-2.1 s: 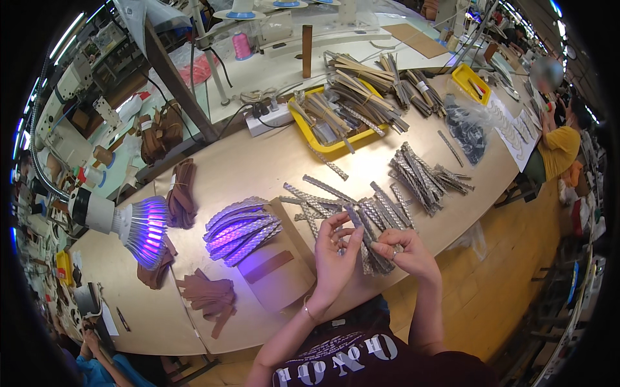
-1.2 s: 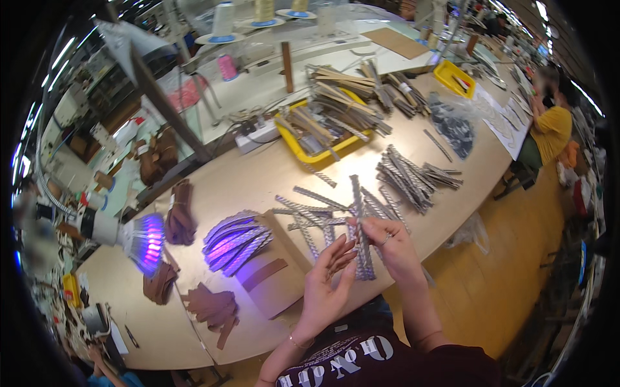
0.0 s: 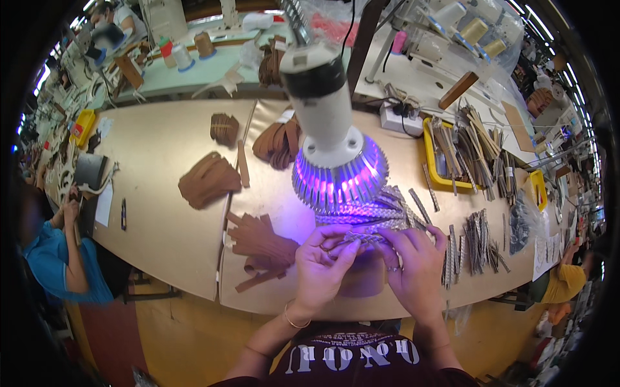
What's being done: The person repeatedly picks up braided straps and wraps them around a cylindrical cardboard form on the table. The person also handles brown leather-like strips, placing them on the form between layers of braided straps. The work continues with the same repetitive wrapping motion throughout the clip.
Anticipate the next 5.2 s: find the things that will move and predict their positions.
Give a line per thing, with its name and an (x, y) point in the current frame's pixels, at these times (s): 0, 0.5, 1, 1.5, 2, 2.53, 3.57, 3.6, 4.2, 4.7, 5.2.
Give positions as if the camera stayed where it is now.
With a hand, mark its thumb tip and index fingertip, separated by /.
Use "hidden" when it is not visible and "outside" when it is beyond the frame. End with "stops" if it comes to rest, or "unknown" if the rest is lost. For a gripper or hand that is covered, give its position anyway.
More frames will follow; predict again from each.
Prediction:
silver braided strap: (368, 238) (374, 259) (374, 256) (373, 256) (380, 256) (372, 258) (356, 260) (356, 260) (348, 257) (364, 237) hidden
left hand: (351, 245)/(344, 225) (356, 285)/(350, 265) (359, 285)/(354, 264) (360, 285)/(355, 263) (359, 283)/(351, 257) (345, 284)/(339, 259) (353, 294)/(349, 265) (353, 294)/(349, 265) (350, 291)/(347, 264) (372, 274)/(360, 244) (381, 223)/(372, 184)
right hand: (383, 246)/(387, 231) (370, 259)/(381, 260) (369, 255)/(378, 260) (371, 254)/(379, 261) (379, 256)/(392, 256) (383, 258)/(392, 257) (377, 256)/(389, 263) (377, 255)/(389, 263) (372, 252)/(376, 256) (395, 225)/(399, 231) (399, 213)/(408, 222)

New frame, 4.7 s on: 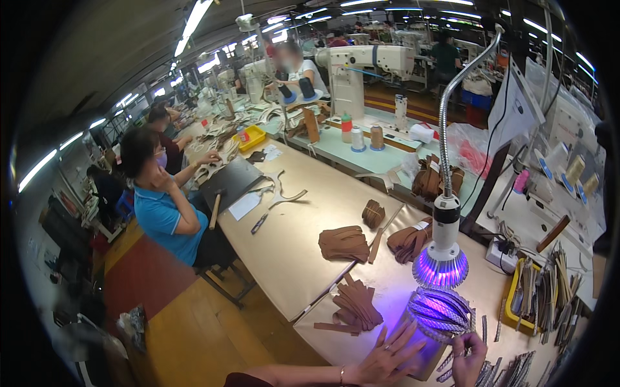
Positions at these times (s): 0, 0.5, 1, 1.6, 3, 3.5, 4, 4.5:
brown leather strip: hidden hidden hidden hidden (384, 339) (415, 355) (419, 350) (424, 338)
left hand: (420, 361)/(427, 332) (449, 329)/(457, 296) (425, 380)/(440, 368) (388, 381)/(396, 379) (381, 341)/(385, 332) (401, 353)/(409, 345) (402, 338)/(403, 328) (395, 327)/(396, 320)
right hand: (457, 337)/(458, 343) (466, 331)/(469, 341) outside (455, 375)/(457, 377) (377, 337)/(382, 333) (421, 353)/(419, 354) (439, 356)/(436, 360) (452, 347)/(454, 350)

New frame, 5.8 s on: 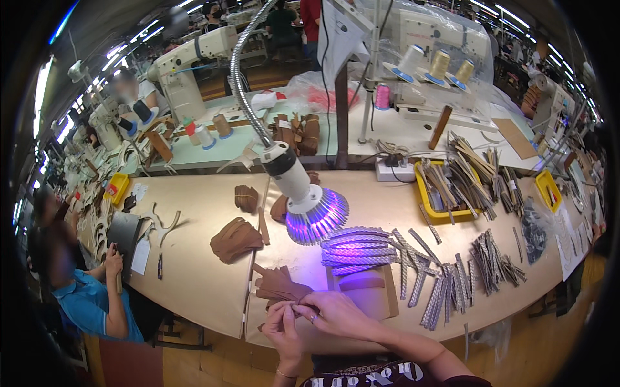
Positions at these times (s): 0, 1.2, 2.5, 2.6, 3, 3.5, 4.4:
brown leather strip: (362, 283) (362, 283) (362, 283) (362, 283) (362, 283) (362, 283) (378, 295)
brown leather strip: (295, 307) (327, 321) (396, 314) (385, 322) (373, 306) (362, 304) hidden
light brown leather strip: hidden (323, 325) (290, 294) stops
left hand: (287, 309)/(295, 304) (303, 314)/(315, 309) (340, 314)/(331, 292) (368, 329)/(369, 301) (367, 324)/(361, 302) (339, 308)/(331, 299) (373, 309)/(373, 294)
right hand: (299, 309)/(303, 305) (334, 318)/(334, 323) (417, 316)/(419, 314) (402, 331)/(404, 326) (379, 331)/(380, 318) (382, 302)/(390, 306) (379, 309)/(390, 288)

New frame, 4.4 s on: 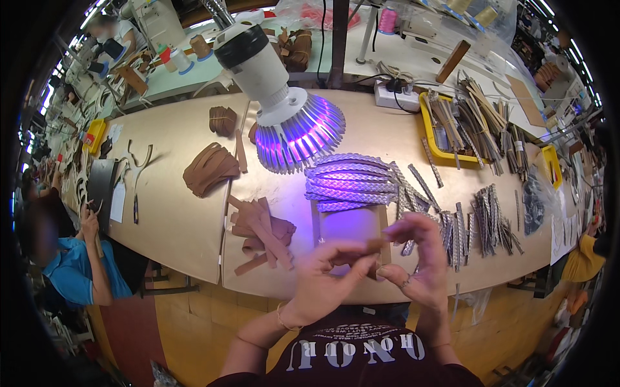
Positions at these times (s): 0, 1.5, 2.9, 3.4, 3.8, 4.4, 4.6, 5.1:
brown leather strip: (373, 246) (353, 222) stops
brown leather strip: hidden hidden hidden (272, 293) (342, 296) (353, 263) stops
left hand: (366, 261)/(366, 242) (330, 249)/(326, 242) (262, 231)/(257, 224) (278, 316)/(279, 308) (318, 295)/(321, 290) (320, 268)/(325, 265) (314, 264)/(319, 263) (281, 264)/(284, 257)
right hand: (374, 262)/(388, 237) (375, 252)/(385, 246) (380, 238)/(386, 234) (281, 300)/(275, 276) (366, 294)/(358, 287) (373, 262)/(382, 248) (370, 262)/(380, 249) (450, 247)/(456, 247)

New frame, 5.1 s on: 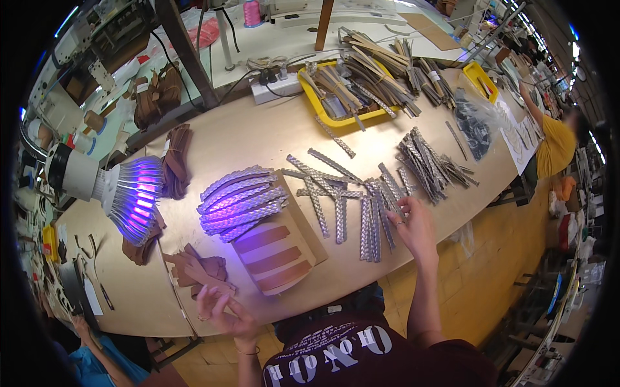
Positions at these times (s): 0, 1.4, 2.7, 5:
silver braided strap: (392, 203) (307, 266) (313, 227) (315, 233)
left hand: (227, 299)/(225, 293) (276, 267)/(266, 241) (260, 264)/(251, 248) (266, 264)/(269, 254)
right hand: (392, 211)/(400, 208) (322, 265)/(316, 275) (282, 238)/(294, 235) (272, 237)/(281, 243)

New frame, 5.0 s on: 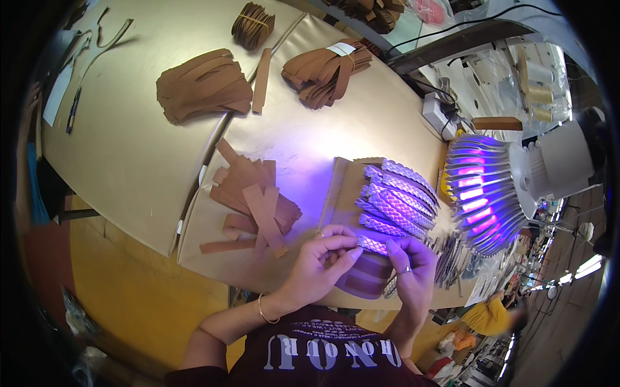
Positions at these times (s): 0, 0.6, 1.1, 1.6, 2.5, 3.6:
silver braided strap: (380, 247) (376, 243) (375, 240) (381, 245) (368, 238) (354, 235)
left hand: (355, 254)/(359, 245) (346, 239)/(352, 236) (347, 255)/(352, 239) (350, 264)/(360, 244) (338, 258)/(347, 238) (333, 257)/(343, 237)
right hand: (390, 243)/(387, 250) (375, 239)/(378, 243) (371, 235)/(376, 238) (401, 250)/(405, 256) (391, 240)/(381, 247) (374, 236)/(364, 240)

